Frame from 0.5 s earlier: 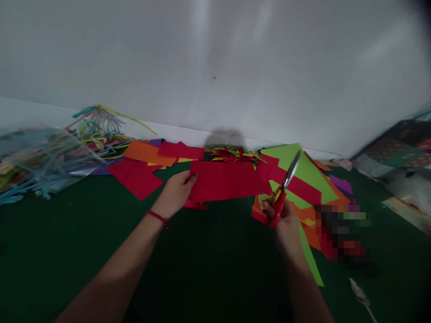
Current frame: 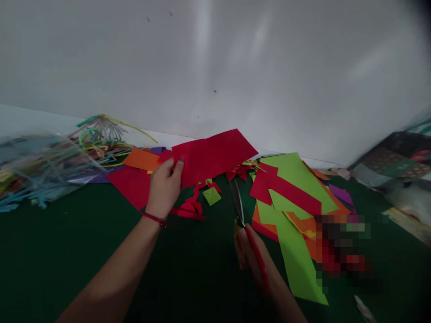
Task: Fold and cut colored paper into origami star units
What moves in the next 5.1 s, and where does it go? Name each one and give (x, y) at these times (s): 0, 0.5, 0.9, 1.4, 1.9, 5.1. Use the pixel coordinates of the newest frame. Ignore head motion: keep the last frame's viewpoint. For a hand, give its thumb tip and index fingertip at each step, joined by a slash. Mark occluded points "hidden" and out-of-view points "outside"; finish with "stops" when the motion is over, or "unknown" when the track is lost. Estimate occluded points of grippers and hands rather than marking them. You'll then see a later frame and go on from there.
red paper sheet: (205, 158) (230, 177) (231, 178) (231, 178) (234, 179) (233, 194)
red and yellow scissors: (271, 211) (260, 220) (249, 228) (248, 228) (248, 228) hidden
left hand: (186, 162)/(181, 177) (205, 173)/(196, 189) (206, 174)/(198, 190) (206, 174)/(197, 190) (207, 176)/(201, 192) (218, 184)/(214, 200)

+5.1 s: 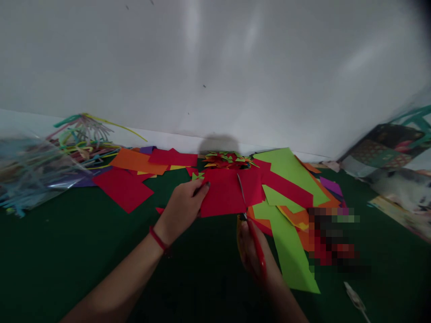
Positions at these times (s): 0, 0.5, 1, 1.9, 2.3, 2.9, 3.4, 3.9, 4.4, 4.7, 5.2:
red paper sheet: (224, 192) (225, 195) (219, 194) (207, 232) (209, 235) (210, 234) (210, 234) (210, 234) (210, 225) (214, 232) (212, 235)
red and yellow scissors: hidden (248, 223) (253, 219) (258, 215) stops
left hand: (209, 183)/(205, 199) (211, 185)/(207, 202) (207, 186)/(204, 199) (198, 247)/(201, 232) (198, 242)/(200, 240) (198, 235)/(205, 226) (196, 238)/(208, 223) (196, 237)/(209, 223) (202, 239)/(210, 228) (208, 243)/(211, 229) (189, 245)/(207, 231)

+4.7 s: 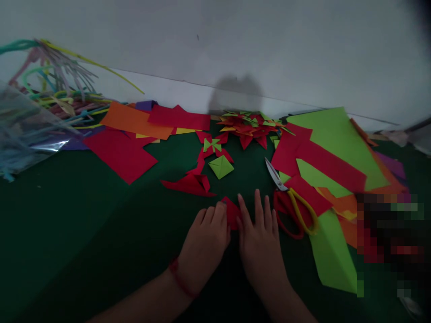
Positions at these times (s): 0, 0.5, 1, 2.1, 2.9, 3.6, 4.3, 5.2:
red paper sheet: (231, 214) (229, 217) (227, 218) (232, 209) (230, 215) (225, 205) (220, 221) (224, 227)
left hand: (224, 226)/(227, 209) (200, 225)/(223, 211) (198, 225)/(218, 227) (218, 227)/(231, 216) (199, 208)/(207, 191) (202, 206)/(208, 193) (211, 218)/(215, 211) (217, 235)/(223, 227)
right hand: (241, 222)/(239, 197) (250, 224)/(242, 199) (257, 224)/(247, 205) (241, 214)/(243, 190) (240, 217)/(239, 197) (245, 212)/(242, 207) (232, 223)/(229, 213) (233, 239)/(223, 227)

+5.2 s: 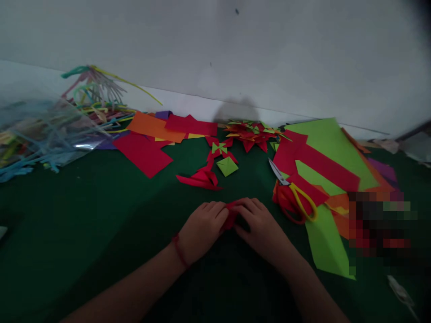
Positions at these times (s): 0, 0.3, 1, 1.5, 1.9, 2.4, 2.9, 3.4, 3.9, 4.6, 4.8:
red paper sheet: (230, 214) (230, 211) (227, 210) (227, 210) (227, 210) (227, 211) (226, 211) (228, 221) (230, 224) (231, 224) (229, 216)
left hand: (225, 222)/(229, 215) (218, 217)/(225, 215) (219, 208)/(223, 205) (218, 208)/(225, 206) (221, 213)/(224, 204) (217, 212)/(224, 205) (208, 210)/(225, 206) (209, 212)/(226, 208) (220, 220)/(226, 209) (225, 231)/(233, 209) (214, 216)/(229, 201)
right hand: (239, 224)/(230, 213) (238, 217)/(237, 220) (235, 211)/(235, 215) (234, 210)/(235, 215) (234, 210)/(234, 212) (233, 213)/(232, 208) (237, 215)/(237, 215) (235, 215)/(236, 212) (236, 211)/(236, 210) (241, 205)/(238, 207) (244, 201)/(247, 189)

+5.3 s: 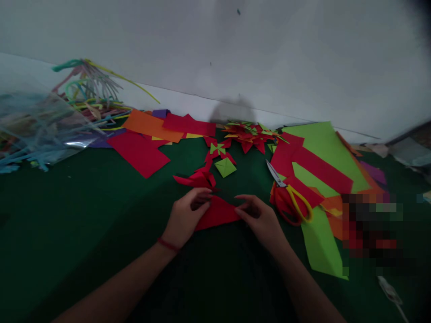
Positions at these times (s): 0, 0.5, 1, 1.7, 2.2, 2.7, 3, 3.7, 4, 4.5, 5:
red paper sheet: (218, 214) (226, 206) (224, 206) (224, 207) (223, 208) (226, 207) (225, 207) (224, 206) (223, 208) stops
left hand: (209, 203)/(212, 193) (215, 217)/(225, 213) (217, 214)/(221, 213) (214, 210)/(217, 209) (212, 208)/(216, 208) (214, 211)/(221, 207) (213, 212)/(221, 207) (212, 212)/(216, 208) (208, 212)/(213, 206) (214, 210)/(214, 206) (206, 210)/(205, 207)
right hand: (240, 208)/(238, 197) (241, 206)/(238, 199) (233, 216)/(231, 214) (234, 210)/(237, 210) (235, 208)/(235, 209) (236, 208)/(237, 208) (238, 211)/(234, 211) (232, 212)/(232, 216) (239, 211)/(238, 215) (232, 212)/(236, 212) (238, 211)/(241, 201)

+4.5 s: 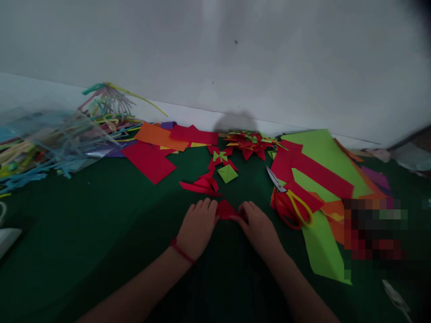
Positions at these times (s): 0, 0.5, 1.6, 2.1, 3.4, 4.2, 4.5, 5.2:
red paper sheet: (226, 211) (224, 213) (227, 208) (225, 220) (220, 211) (220, 210) (220, 209) (222, 212)
left hand: (217, 214)/(216, 210) (209, 213)/(208, 210) (225, 220)/(223, 203) (228, 224)/(230, 219) (230, 217)/(230, 213) (229, 217)/(231, 214) (229, 216)/(230, 213) (231, 224)/(231, 220)
right hand: (234, 215)/(238, 216) (239, 214)/(242, 205) (238, 210)/(240, 195) (237, 210)/(242, 188) (232, 215)/(236, 217) (234, 212)/(236, 210) (233, 213)/(234, 219) (231, 216)/(231, 219)

